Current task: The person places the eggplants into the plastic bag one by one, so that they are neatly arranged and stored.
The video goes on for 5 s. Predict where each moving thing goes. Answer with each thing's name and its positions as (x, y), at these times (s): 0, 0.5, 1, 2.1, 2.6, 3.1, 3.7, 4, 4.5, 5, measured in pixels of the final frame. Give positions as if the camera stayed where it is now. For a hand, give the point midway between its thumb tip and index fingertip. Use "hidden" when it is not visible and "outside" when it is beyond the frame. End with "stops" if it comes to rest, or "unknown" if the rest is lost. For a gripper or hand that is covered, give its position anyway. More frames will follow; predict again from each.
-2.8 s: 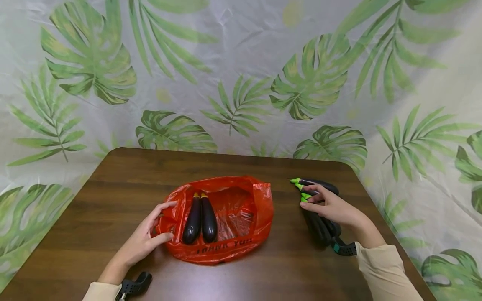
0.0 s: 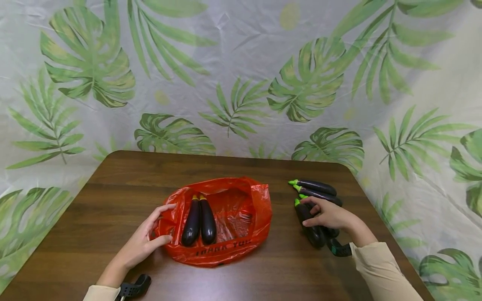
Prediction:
dark purple eggplant with green stem: (310, 224) (302, 226) (298, 226) (290, 224) (295, 211) (296, 203) (292, 192) (287, 188) (281, 182) (271, 179)
right hand: (303, 212) (300, 215) (297, 217) (290, 213) (296, 200) (297, 191) (295, 180) (291, 175) (284, 170) (274, 167)

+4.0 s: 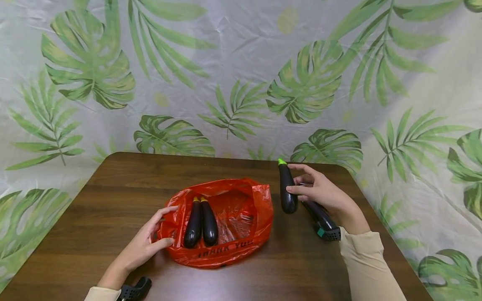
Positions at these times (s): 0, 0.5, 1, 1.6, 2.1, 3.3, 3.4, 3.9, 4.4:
dark purple eggplant with green stem: (287, 188) (280, 182) (270, 180) (257, 182) (243, 190) (226, 215) (227, 217) (231, 226) (229, 224)
right hand: (290, 176) (283, 170) (274, 168) (259, 170) (243, 178) (223, 203) (224, 206) (228, 214) (225, 212)

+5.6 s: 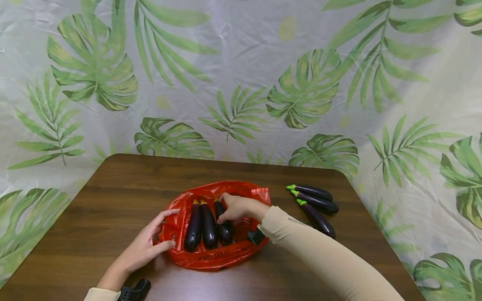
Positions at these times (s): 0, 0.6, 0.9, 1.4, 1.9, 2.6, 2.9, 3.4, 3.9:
right hand: (222, 211) (221, 212) (221, 212) (222, 208) (221, 202) (236, 188) (247, 183) (268, 181) (292, 184)

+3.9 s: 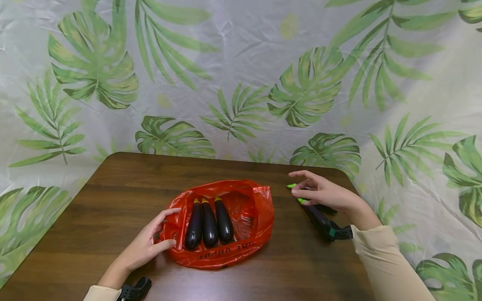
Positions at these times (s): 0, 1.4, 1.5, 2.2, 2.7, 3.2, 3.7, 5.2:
dark purple eggplant with green stem: (320, 219) (320, 219) (320, 219) (320, 219) (320, 219) (318, 220) (317, 221) (313, 208)
right hand: (294, 183) (325, 201) (324, 201) (323, 207) (321, 210) (318, 212) (317, 213) (314, 199)

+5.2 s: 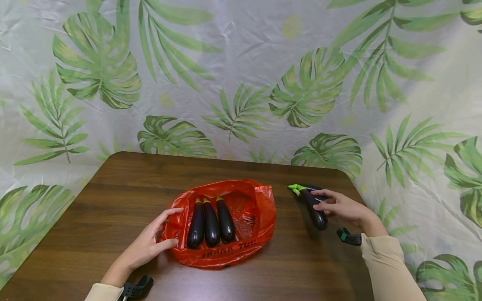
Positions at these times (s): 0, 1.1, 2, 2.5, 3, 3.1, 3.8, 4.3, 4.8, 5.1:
dark purple eggplant with green stem: (314, 208) (308, 188) (295, 175) (288, 172) (279, 172) (277, 172) (259, 177) (247, 183) (237, 189) (232, 193)
right hand: (315, 199) (310, 179) (298, 165) (290, 162) (281, 162) (279, 162) (261, 166) (248, 171) (238, 178) (232, 182)

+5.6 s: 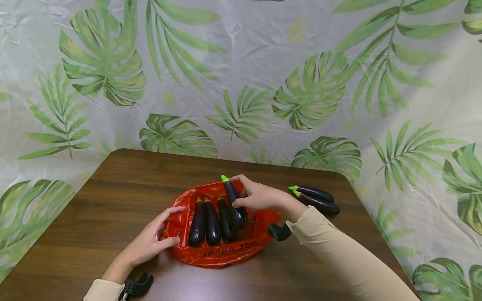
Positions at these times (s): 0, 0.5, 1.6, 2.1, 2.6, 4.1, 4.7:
dark purple eggplant with green stem: (235, 202) (242, 213) (245, 224) (242, 218) stops
right hand: (235, 191) (240, 201) (241, 212) (239, 206) (237, 207) (231, 198) (240, 187)

